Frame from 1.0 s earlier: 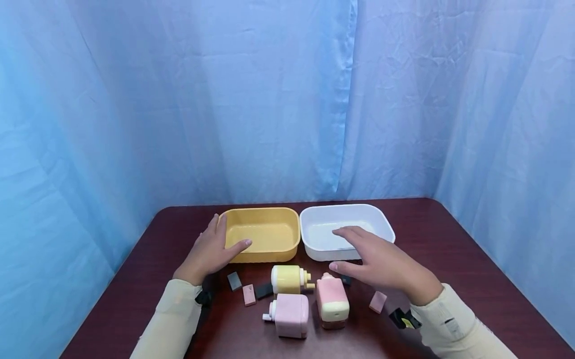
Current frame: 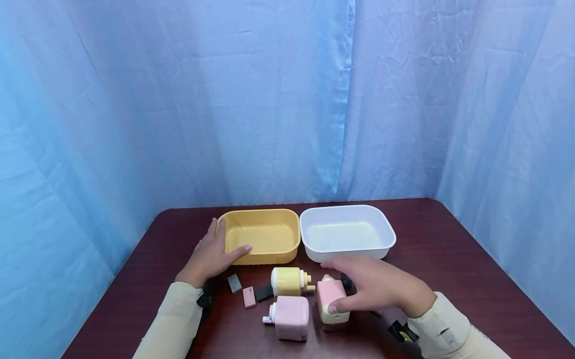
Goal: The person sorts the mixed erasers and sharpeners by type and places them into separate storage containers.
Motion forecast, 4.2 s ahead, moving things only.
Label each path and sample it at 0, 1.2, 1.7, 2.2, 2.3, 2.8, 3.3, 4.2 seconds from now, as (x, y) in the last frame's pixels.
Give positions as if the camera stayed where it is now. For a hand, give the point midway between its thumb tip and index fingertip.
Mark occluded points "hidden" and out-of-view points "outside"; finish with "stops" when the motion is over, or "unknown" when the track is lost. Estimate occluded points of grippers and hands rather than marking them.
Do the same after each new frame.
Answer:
pink and cream pencil sharpener: (332, 302) (333, 302) (335, 303) (336, 299) (336, 299) (336, 292) (333, 281) (323, 259)

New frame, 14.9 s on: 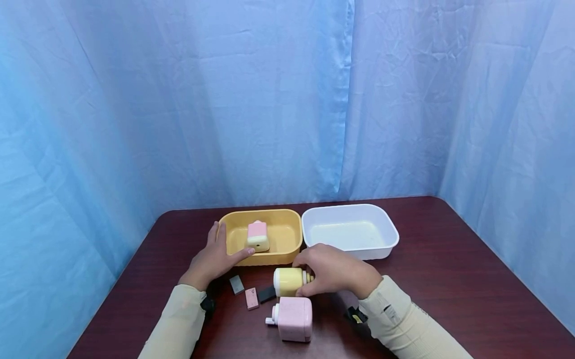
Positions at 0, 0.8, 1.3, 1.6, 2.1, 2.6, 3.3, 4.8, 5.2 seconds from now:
yellow and white pencil sharpener: (291, 282) (290, 282) (290, 281) (290, 280) (291, 278) (292, 274) (294, 269) (293, 250) (291, 244)
right hand: (301, 282) (301, 282) (301, 283) (302, 282) (302, 279) (300, 273) (302, 267) (302, 249) (299, 242)

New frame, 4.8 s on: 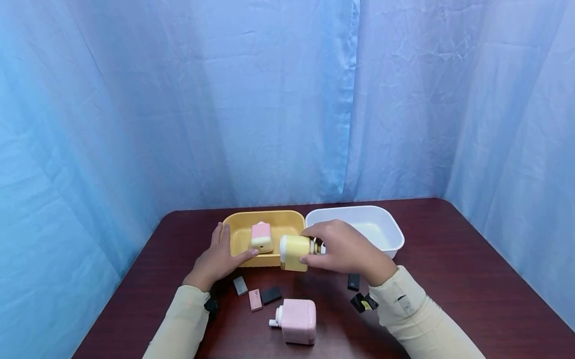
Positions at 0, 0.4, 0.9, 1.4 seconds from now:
yellow and white pencil sharpener: (297, 251) (295, 245) (292, 238) (290, 232)
right hand: (306, 250) (304, 244) (300, 237) (299, 232)

